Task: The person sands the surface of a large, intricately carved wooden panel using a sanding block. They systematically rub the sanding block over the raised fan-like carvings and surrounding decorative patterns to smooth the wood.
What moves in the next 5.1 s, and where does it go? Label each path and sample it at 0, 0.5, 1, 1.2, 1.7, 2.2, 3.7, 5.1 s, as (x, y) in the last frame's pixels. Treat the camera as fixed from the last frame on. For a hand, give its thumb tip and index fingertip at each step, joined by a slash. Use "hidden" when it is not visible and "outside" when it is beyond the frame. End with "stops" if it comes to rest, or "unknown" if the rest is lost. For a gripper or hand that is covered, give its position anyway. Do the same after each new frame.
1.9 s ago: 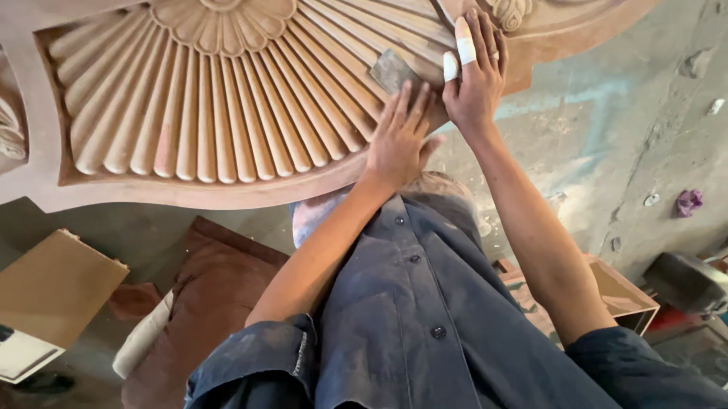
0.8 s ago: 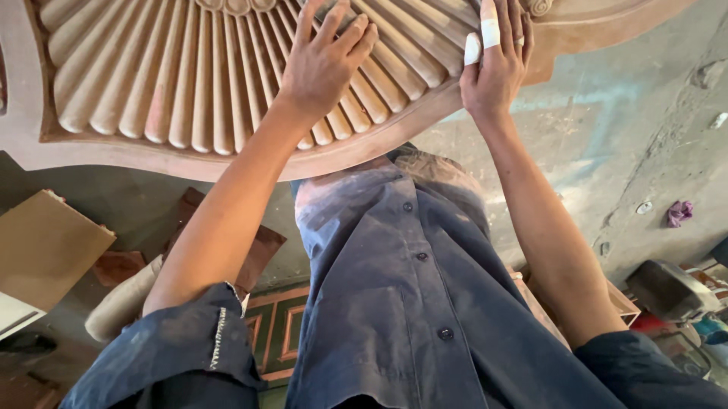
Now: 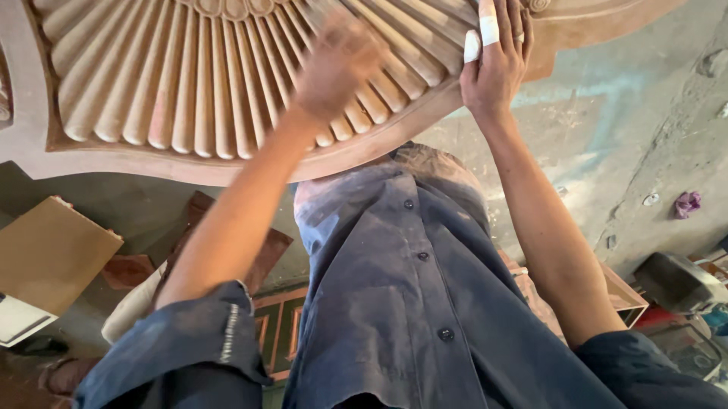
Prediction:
gray sanding block: (325, 16) (303, 2) (354, 27) (348, 21) (347, 32) outside (385, 47) (351, 6)
left hand: (371, 62)/(388, 57) (354, 59)/(372, 29) (383, 73)/(395, 53) (392, 70)/(400, 52) (389, 74)/(399, 58) outside (405, 94)/(421, 71) (413, 51)/(421, 35)
right hand: (473, 29)/outside (471, 29)/outside (463, 27)/outside (462, 27)/outside (466, 25)/outside (480, 31)/outside (502, 45)/(507, 2) (494, 35)/outside

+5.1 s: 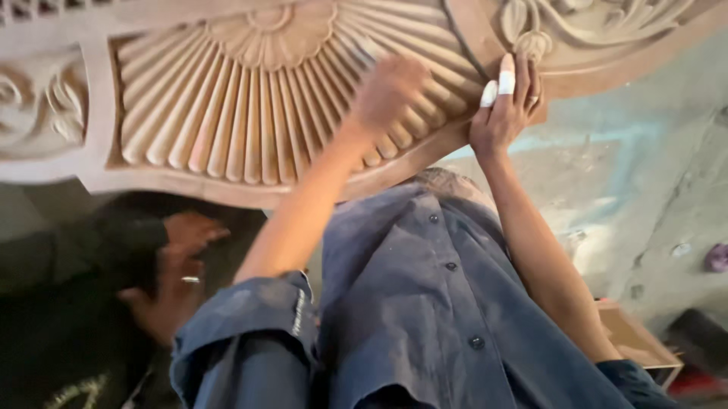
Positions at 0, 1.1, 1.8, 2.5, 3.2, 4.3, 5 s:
gray sanding block: (370, 55) (410, 91) (374, 123) (384, 85) (386, 112) (387, 77) (384, 71)
left hand: (421, 94)/(428, 81) (452, 121)/(456, 109) (366, 120)/(362, 114) (345, 100)/(317, 90) (336, 99)/(308, 90) stops
right hand: (491, 85)/(505, 55) (484, 66)/(504, 37) (422, 94)/(420, 69) (405, 106)/(386, 74) (389, 105)/(363, 89) (395, 86)/(383, 58) (395, 89)/(395, 74)

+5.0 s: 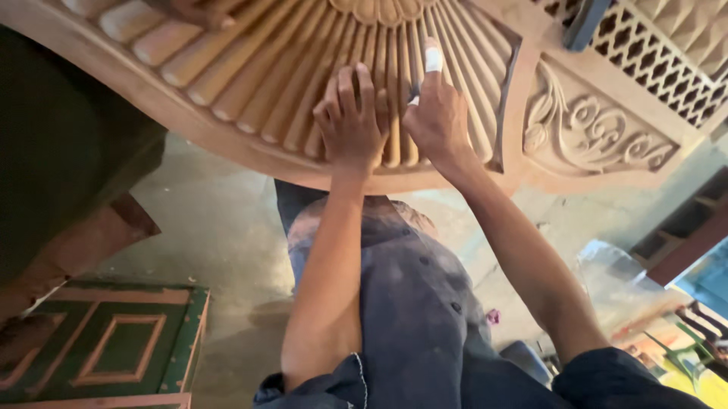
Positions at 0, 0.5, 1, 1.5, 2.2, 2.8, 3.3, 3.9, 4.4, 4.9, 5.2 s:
gray sanding block: (417, 92) (444, 157) (441, 153) (411, 21) (415, 89) (423, 98) (419, 133) (416, 157) (425, 146) (391, 15) outside
left hand: (379, 94)/(359, 71) (378, 92)/(357, 68) (380, 92)/(358, 66) (378, 99)/(356, 75) (363, 72)/(340, 40) (366, 58)/(344, 22) (360, 100)/(347, 69) (358, 101)/(341, 72) (368, 98)/(351, 59) (359, 106)/(330, 81) (350, 107)/(323, 87)
right hand: (420, 114)/(425, 100) (447, 161)/(459, 116) (443, 150)/(449, 112) (422, 53)/(422, 33) (418, 106)/(431, 70) (393, 130)/(410, 84) (395, 163)/(404, 122) (416, 202)/(407, 162) (428, 184)/(412, 146) (417, 59)/(381, 27) (417, 12)/(374, 16)

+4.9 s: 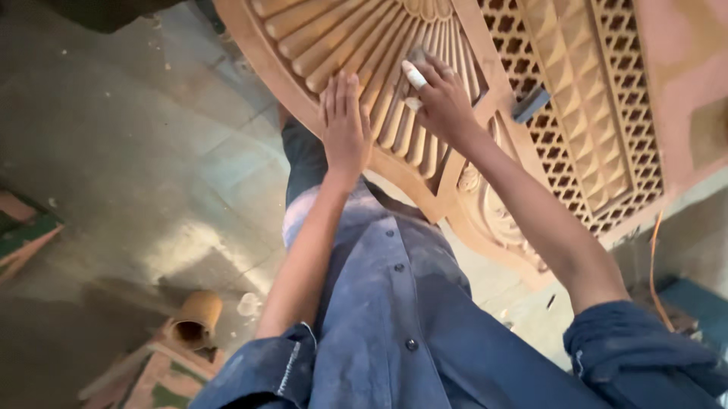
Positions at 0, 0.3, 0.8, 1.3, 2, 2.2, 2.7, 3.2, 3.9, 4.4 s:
gray sanding block: (416, 61) (418, 52) (434, 50) (408, 69) (448, 24) (408, 115) (427, 97) (414, 64) (413, 74) (416, 54)
left hand: (363, 109)/(352, 77) (355, 106)/(344, 79) (361, 103)/(352, 74) (360, 99)/(352, 73) (363, 103)/(355, 76) (365, 102)/(358, 74) (357, 105)/(344, 78) (351, 103)/(333, 79) (359, 91)/(339, 64) (368, 79)/(342, 50)
right hand: (418, 102)/(406, 64) (431, 72)/(403, 55) (436, 74)/(414, 66) (428, 92)/(403, 85) (442, 64)/(424, 55) (427, 109)/(411, 99) (442, 112)/(433, 108) (418, 80)/(407, 85) (419, 91)/(416, 91) (421, 69)/(421, 71)

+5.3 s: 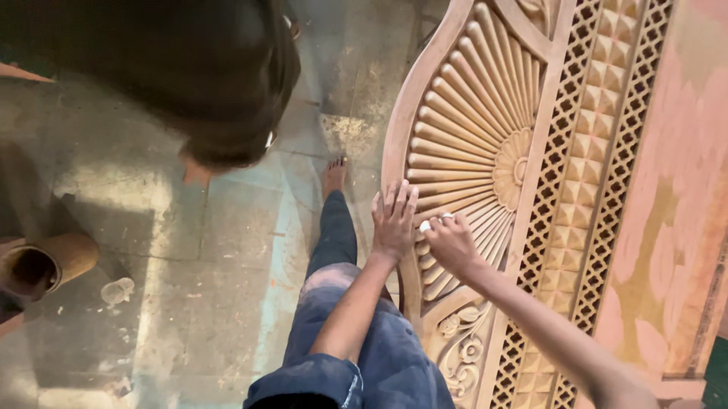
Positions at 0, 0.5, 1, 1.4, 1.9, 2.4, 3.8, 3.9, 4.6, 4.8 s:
left hand: (412, 217)/(414, 190) (412, 220)/(412, 193) (403, 230)/(400, 206) (391, 255)/(383, 254) (351, 259)/(353, 254) (355, 258)/(357, 254) (398, 234)/(394, 231) (406, 227)/(405, 222) (405, 222)/(405, 217) (415, 213)/(413, 208)
right hand: (441, 232)/(437, 232) (441, 233)/(436, 232) (456, 228)/(448, 222) (386, 268)/(383, 255) (395, 281)/(396, 271) (398, 278)/(401, 271) (393, 273)/(403, 271) stops

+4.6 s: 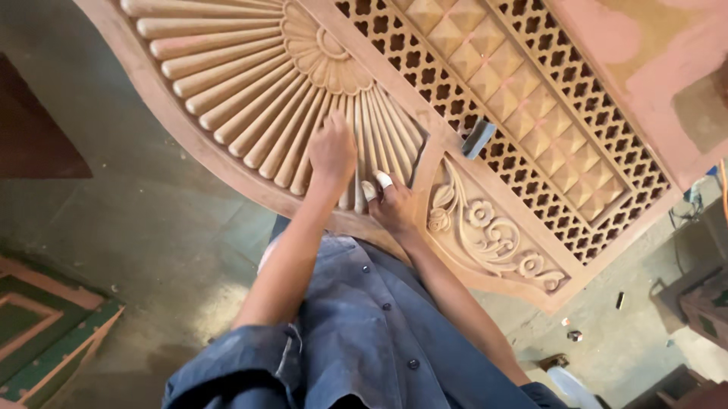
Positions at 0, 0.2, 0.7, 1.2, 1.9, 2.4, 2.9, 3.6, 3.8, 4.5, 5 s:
left hand: (346, 123)/(341, 118) (348, 105)/(341, 101) (309, 166)/(305, 164) (317, 152)/(316, 139) (325, 119)/(323, 107) (329, 109)/(326, 103) (290, 190)/(287, 191) (312, 130)/(304, 130) (321, 104)/(314, 102) (309, 162)/(302, 157) (299, 176)/(292, 175)
right hand: (368, 185)/(375, 173) (366, 185)/(375, 173) (365, 186)/(375, 176) (364, 186)/(375, 175) (365, 184)/(373, 174) (366, 184)/(374, 175) (362, 183)/(370, 174) (366, 174)/(374, 169) (368, 172)/(374, 168) (361, 162)/(384, 139) (363, 159)/(386, 139)

